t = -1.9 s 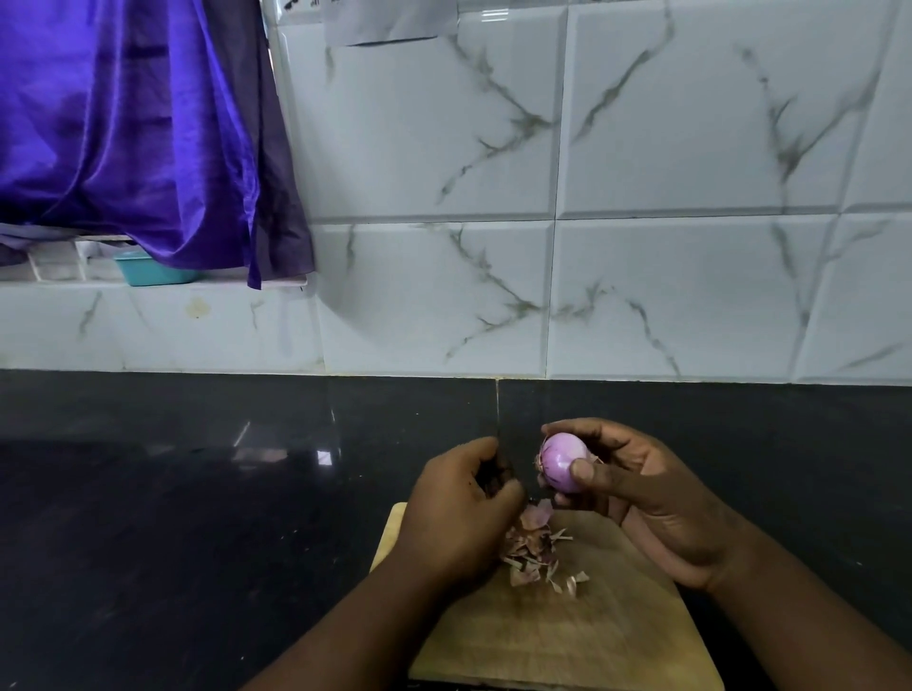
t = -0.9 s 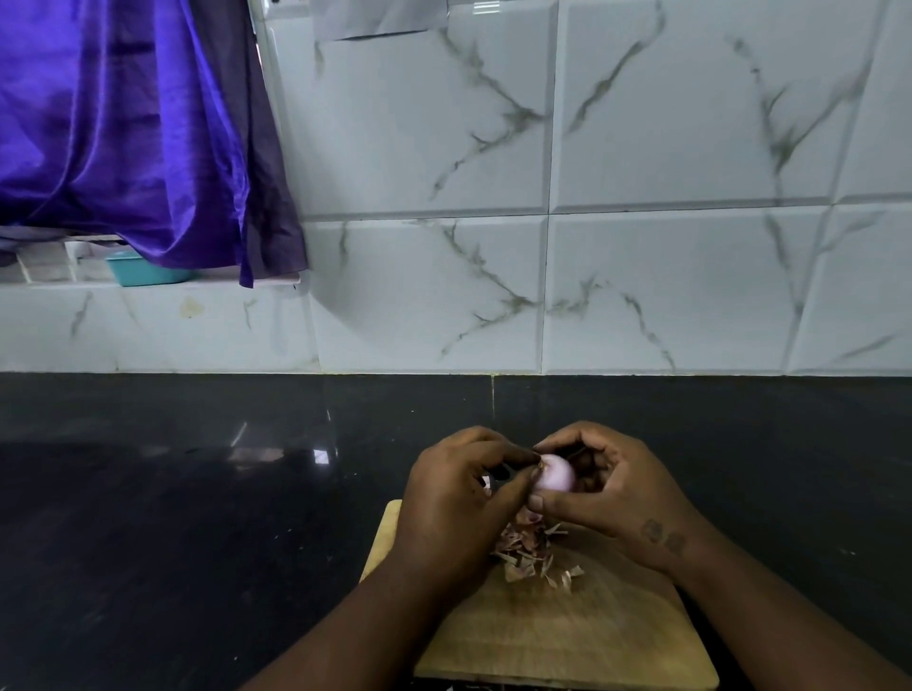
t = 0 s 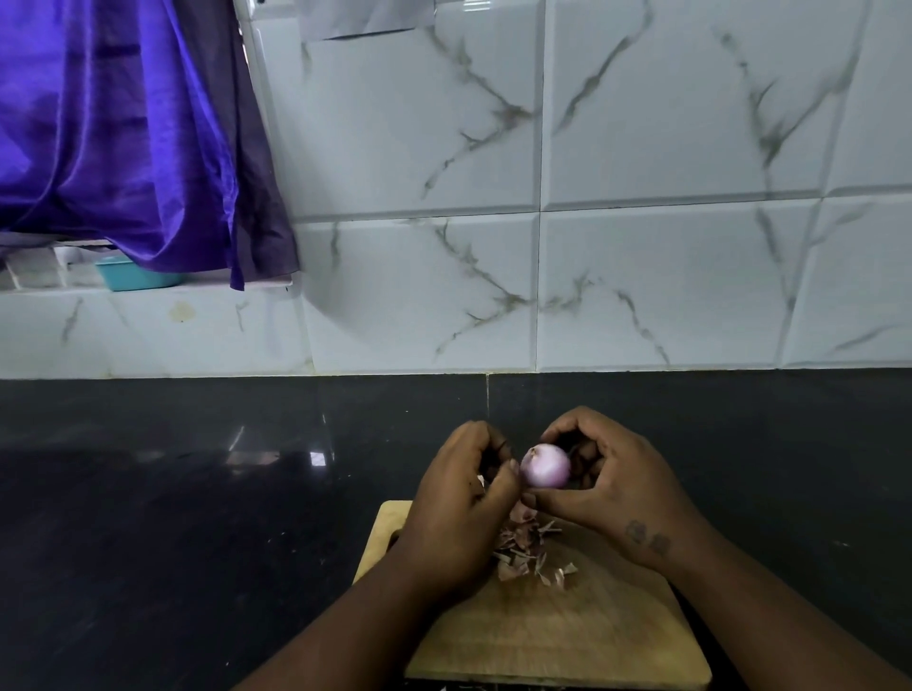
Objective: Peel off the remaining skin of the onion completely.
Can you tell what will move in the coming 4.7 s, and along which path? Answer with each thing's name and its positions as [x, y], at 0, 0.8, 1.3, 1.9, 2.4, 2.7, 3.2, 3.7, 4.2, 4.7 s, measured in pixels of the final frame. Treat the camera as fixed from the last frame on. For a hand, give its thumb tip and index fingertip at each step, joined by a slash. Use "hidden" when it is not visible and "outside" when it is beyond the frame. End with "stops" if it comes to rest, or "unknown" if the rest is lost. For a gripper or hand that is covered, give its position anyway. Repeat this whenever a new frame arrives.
small purple onion: [544, 466] [536, 463] [539, 447] [536, 455] [536, 470] [532, 466] [542, 439] [531, 455] [525, 458] [526, 445]
left hand: [512, 462]/[510, 471] [497, 454]/[505, 468] [489, 439]/[502, 451] [501, 449]/[502, 468] [520, 462]/[523, 453] [516, 460]/[510, 461] [473, 436]/[470, 457] [505, 444]/[505, 483] [495, 456]/[494, 489] [491, 453]/[504, 479]
right hand: [524, 498]/[545, 452] [525, 498]/[534, 442] [540, 486]/[541, 426] [541, 489]/[536, 429] [534, 507]/[528, 446] [528, 503]/[526, 443] [547, 481]/[546, 415] [533, 495]/[532, 428] [527, 500]/[527, 436] [529, 484]/[532, 421]

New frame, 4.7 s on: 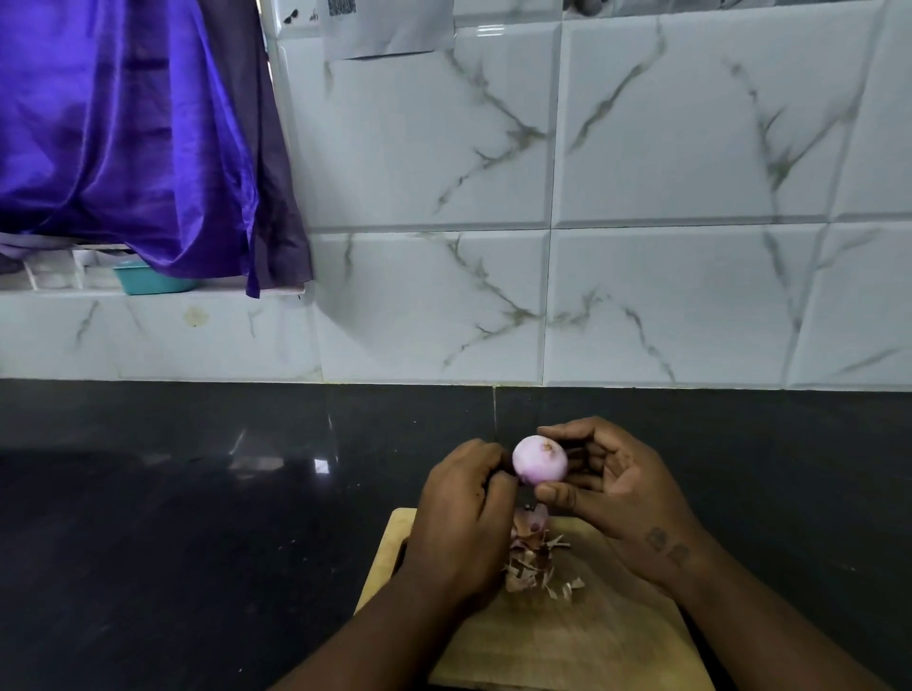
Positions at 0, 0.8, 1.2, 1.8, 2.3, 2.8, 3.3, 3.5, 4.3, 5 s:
small purple onion: [539, 460] [535, 466] [539, 460] [539, 474] [539, 484] [541, 485] [546, 488] [547, 480] [543, 462] [541, 463]
left hand: [503, 467]/[516, 494] [516, 473]/[515, 492] [511, 466]/[513, 494] [511, 455]/[508, 502] [519, 471]/[510, 510] [519, 470]/[513, 510] [526, 474]/[517, 509] [521, 466]/[515, 501] [515, 457]/[517, 500] [512, 460]/[519, 501]
right hand: [541, 500]/[544, 437] [531, 504]/[539, 444] [542, 498]/[545, 436] [545, 506]/[538, 443] [541, 517]/[536, 456] [546, 518]/[537, 456] [552, 523]/[542, 458] [555, 512]/[544, 448] [549, 499]/[543, 437] [542, 500]/[542, 437]

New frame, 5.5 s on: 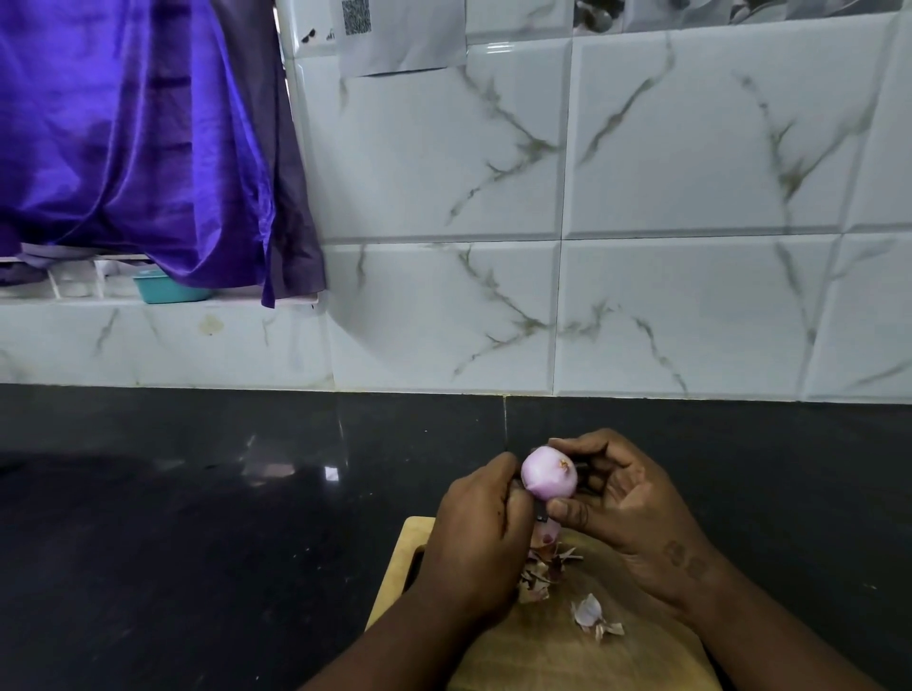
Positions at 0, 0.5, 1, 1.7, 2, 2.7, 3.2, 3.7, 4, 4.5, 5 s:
left hand: [521, 482]/[533, 510] [519, 467]/[531, 506] [522, 466]/[535, 498] [520, 467]/[529, 500] [518, 463]/[530, 495] [506, 488]/[523, 502] [544, 476]/[536, 456] [542, 483]/[526, 481] [535, 481]/[530, 469] [540, 480]/[532, 460] [538, 490]/[545, 486]
right hand: [549, 516]/[554, 451] [555, 504]/[548, 444] [552, 504]/[547, 447] [552, 497]/[541, 448] [559, 494]/[539, 445] [562, 486]/[543, 446] [568, 473]/[551, 447] [570, 477]/[550, 450] [567, 476]/[552, 452] [565, 481]/[554, 456] [559, 496]/[566, 461]

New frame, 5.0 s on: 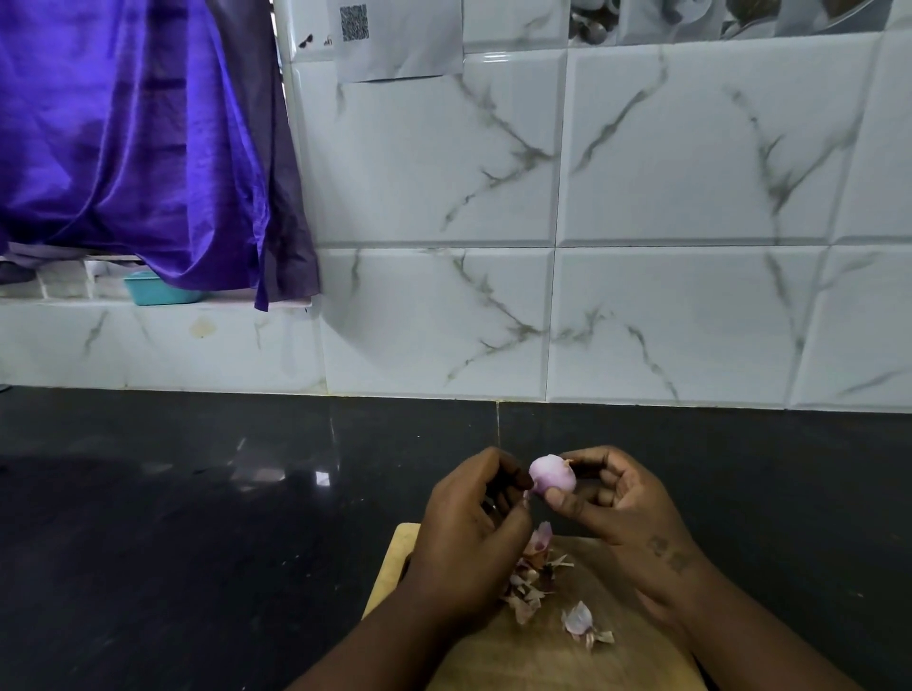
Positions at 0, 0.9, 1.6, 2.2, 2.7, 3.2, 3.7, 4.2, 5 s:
small purple onion: [551, 477] [550, 478] [551, 484] [551, 482] [552, 484] [562, 482] [553, 501] [558, 509] [553, 501]
left hand: [530, 497]/[536, 493] [533, 495]/[527, 459] [533, 503]/[527, 448] [531, 496]/[519, 437] [534, 501]/[525, 448] [534, 498]/[531, 507] [532, 517]/[529, 467] [535, 521]/[546, 477] [538, 520]/[534, 448]
right hand: [551, 504]/[558, 468] [548, 520]/[556, 463] [548, 526]/[557, 470] [546, 525]/[558, 469] [547, 525]/[558, 470] [550, 521]/[571, 471] [534, 537]/[564, 484] [539, 544]/[567, 487] [548, 534]/[553, 476]

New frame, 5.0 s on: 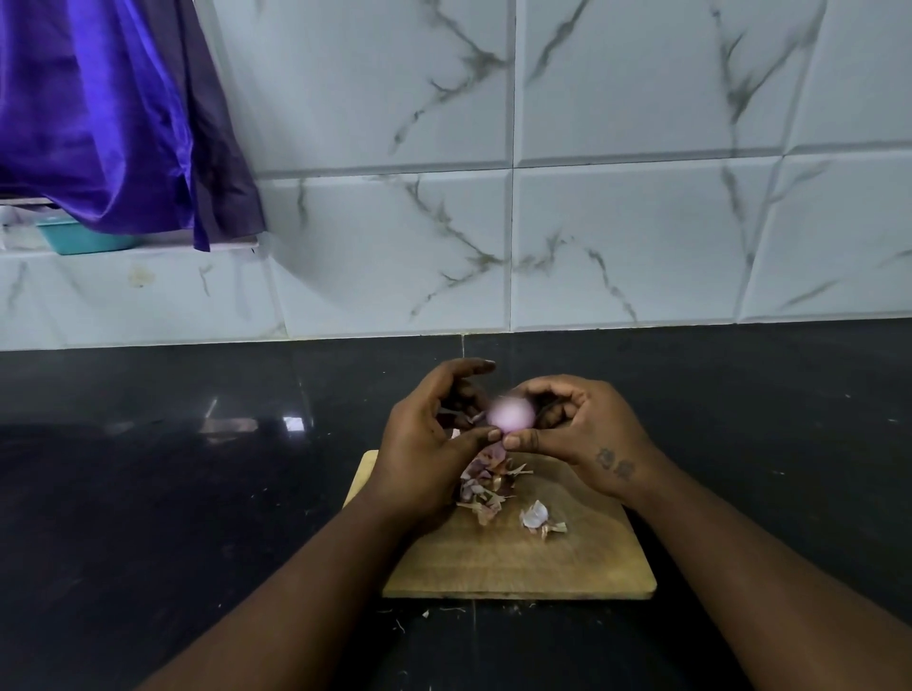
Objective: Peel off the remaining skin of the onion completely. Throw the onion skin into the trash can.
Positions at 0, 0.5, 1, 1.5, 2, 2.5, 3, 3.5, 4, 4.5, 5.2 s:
small purple onion: [510, 415] [512, 428] [515, 414] [564, 354] [517, 405] [507, 406] [507, 411] [507, 408] [520, 384] [519, 396] [499, 412]
left hand: [497, 433]/[490, 366] [497, 452]/[509, 381] [493, 429]/[489, 359] [509, 457]/[502, 404] [506, 427]/[491, 360] [505, 424]/[487, 345] [496, 430]/[486, 351] [494, 425]/[488, 355] [491, 426]/[492, 348] [510, 433]/[493, 363] [494, 429]/[479, 338]
right hand: [506, 444]/[511, 393] [512, 459]/[510, 405] [516, 434]/[511, 399] [587, 353]/[558, 360] [505, 423]/[520, 393] [507, 433]/[513, 389] [507, 434]/[509, 393] [505, 418]/[508, 392] [535, 387]/[519, 373] [520, 408]/[518, 390] [508, 429]/[503, 386]

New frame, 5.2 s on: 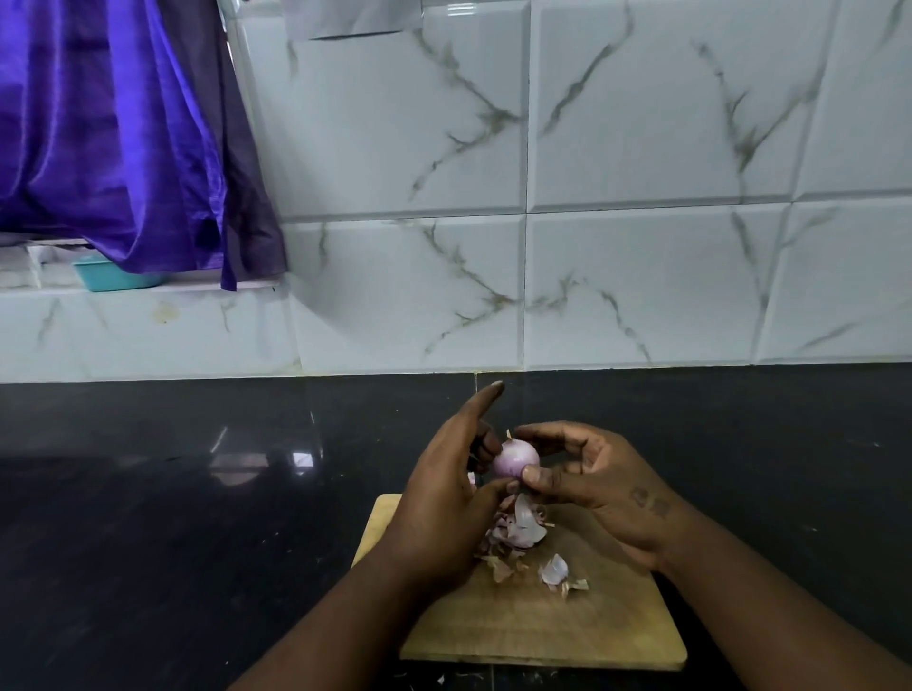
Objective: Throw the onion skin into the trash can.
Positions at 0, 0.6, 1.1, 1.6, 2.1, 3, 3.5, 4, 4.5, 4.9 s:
small purple onion: [516, 459] [519, 464] [524, 458] [534, 431] [554, 423] [524, 435] [513, 460] [514, 483] [522, 480] [516, 467]
large pale piece of onion skin: hidden hidden hidden [529, 469] [525, 506] [545, 556] stops
left hand: [511, 477]/[497, 383] [514, 485]/[503, 385] [516, 484]/[508, 386] [530, 474]/[535, 393] [537, 505]/[547, 436] [503, 452]/[489, 387] [485, 470]/[482, 433] [473, 453]/[495, 441] [510, 467]/[513, 445] [468, 446]/[487, 448]
right hand: [526, 477]/[520, 432] [528, 475]/[517, 441] [537, 470]/[520, 440] [559, 429]/[530, 424] [573, 420]/[550, 414] [535, 441]/[527, 423] [518, 496]/[528, 424] [523, 510]/[528, 440] [513, 504]/[515, 424] [514, 500]/[526, 414]

